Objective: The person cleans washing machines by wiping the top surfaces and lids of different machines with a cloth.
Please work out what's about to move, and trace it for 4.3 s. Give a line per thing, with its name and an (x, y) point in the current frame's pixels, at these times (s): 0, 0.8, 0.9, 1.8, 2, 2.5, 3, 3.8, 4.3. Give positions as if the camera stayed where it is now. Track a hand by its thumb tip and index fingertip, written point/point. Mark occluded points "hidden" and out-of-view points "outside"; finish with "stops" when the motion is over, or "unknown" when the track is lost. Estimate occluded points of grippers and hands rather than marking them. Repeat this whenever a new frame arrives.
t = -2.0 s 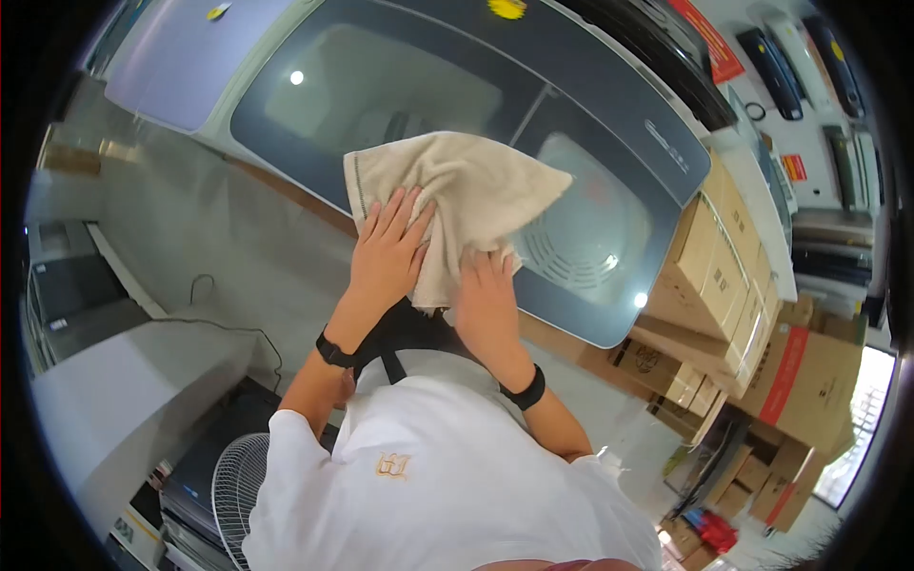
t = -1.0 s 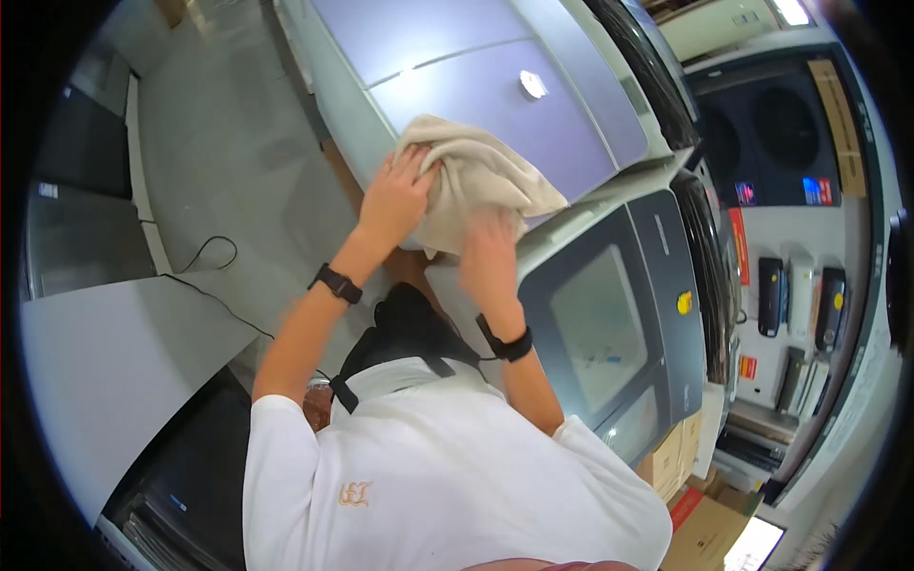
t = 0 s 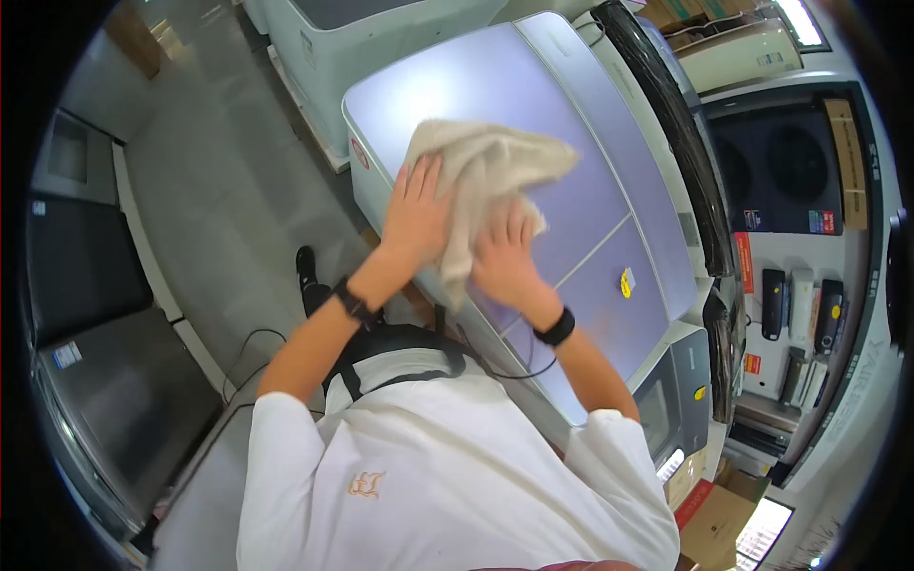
beige cloth: (480, 178) (427, 116) (435, 111) (465, 86) (438, 112) (501, 172) (560, 279) (520, 249) (470, 162)
left hand: (449, 212)/(461, 177) (370, 154)/(394, 120) (389, 119)/(405, 98) (416, 104)/(439, 82) (371, 156)/(399, 130) (452, 215)/(483, 186) (518, 336)/(551, 314) (476, 254)/(500, 211) (434, 180)/(444, 132)
right hand: (472, 255)/(479, 221) (398, 193)/(417, 159) (432, 175)/(450, 141) (455, 113)/(486, 91) (385, 183)/(415, 147) (481, 237)/(513, 212) (543, 327)/(575, 312) (519, 329)/(549, 301) (465, 247)/(483, 206)

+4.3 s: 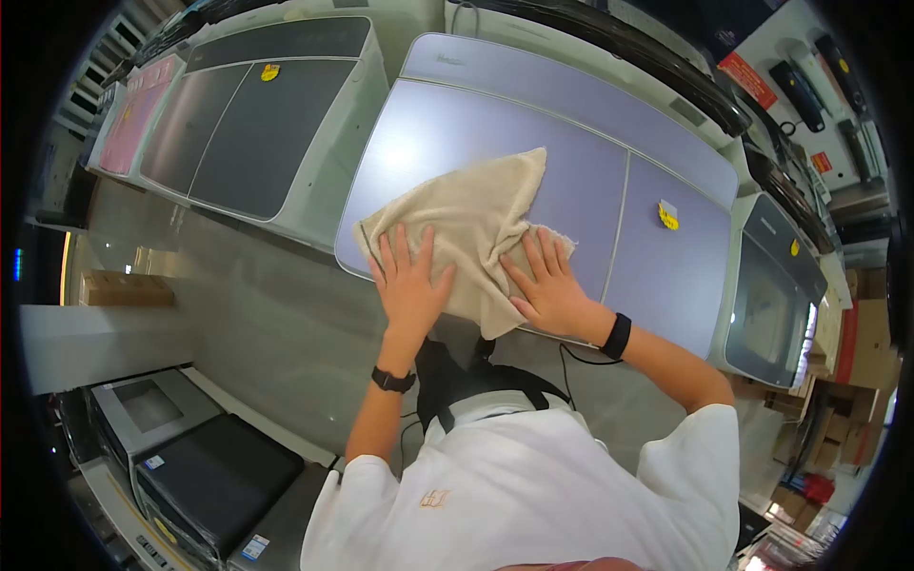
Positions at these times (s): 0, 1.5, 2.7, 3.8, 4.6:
beige cloth: (468, 233) (672, 155) (579, 275) (399, 204) (257, 155)
left hand: (453, 267)/(430, 226) (635, 165)/(646, 163) (542, 327)/(540, 277) (355, 241)/(356, 213) (234, 175)/(230, 156)
right hand: (514, 300)/(504, 259) (701, 182)/(715, 161) (589, 356)/(606, 314) (393, 274)/(397, 229) (299, 121)/(303, 108)

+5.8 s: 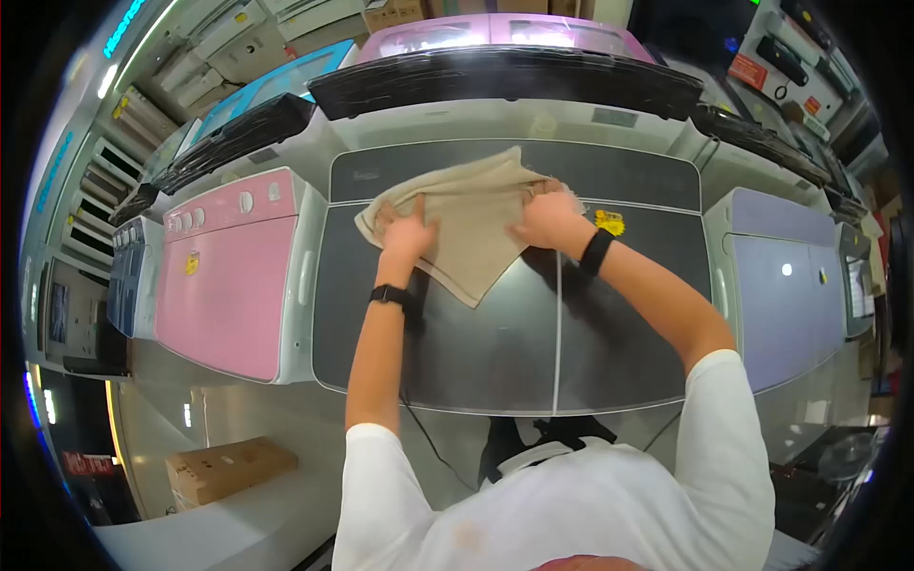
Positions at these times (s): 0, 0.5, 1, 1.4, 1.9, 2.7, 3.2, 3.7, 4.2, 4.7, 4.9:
beige cloth: (468, 217) (397, 294) (386, 308) (373, 314) (375, 347) (452, 372) (496, 372) (607, 370) (660, 368) (668, 345) (662, 342)
left hand: (438, 216)/(412, 187) (316, 362)/(317, 336) outside outside outside (453, 397)/(435, 360) (503, 408)/(493, 377) (615, 422)/(614, 393) (673, 417)/(674, 389) (651, 387)/(657, 351) (632, 375)/(649, 337)
right hand: (508, 222)/(527, 205) (418, 314)/(443, 293) (436, 334)/(434, 296) (399, 319)/(393, 275) (393, 337)/(381, 300) (510, 431)/(495, 399) (552, 447)/(542, 429) (651, 417)/(647, 411) (706, 399)/(703, 392) (705, 364)/(710, 334) (702, 341)/(705, 308)

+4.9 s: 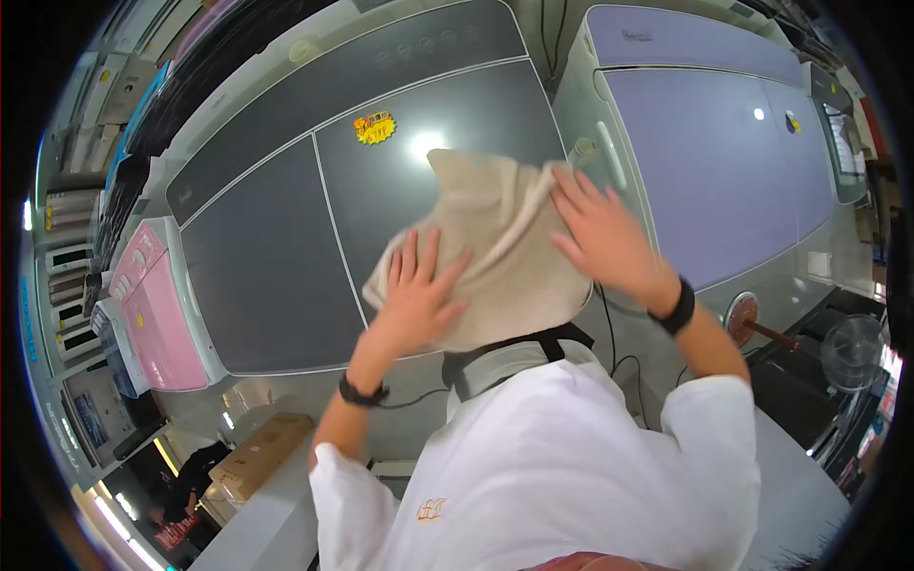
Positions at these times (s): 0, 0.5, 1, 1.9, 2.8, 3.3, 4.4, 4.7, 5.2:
beige cloth: (488, 254) (500, 245) (517, 261) (714, 238) (770, 197) (806, 178) (810, 194) (815, 174) (805, 197)
left hand: (458, 303)/(467, 251) (483, 277)/(480, 243) (502, 328)/(498, 301) (685, 293)/(704, 256) (765, 267)/(766, 231) (795, 230)/(800, 197) (812, 234)/(811, 211) (813, 195)/(813, 172) (801, 231)/(797, 207)
right hand: (561, 238)/(557, 189) (530, 251)/(528, 204) (565, 278)/(565, 255) (720, 253)/(735, 239) (776, 212)/(781, 200) (814, 198)/(818, 184) (826, 212)/(824, 197) (825, 174)/(820, 167) (816, 199)/(815, 184)

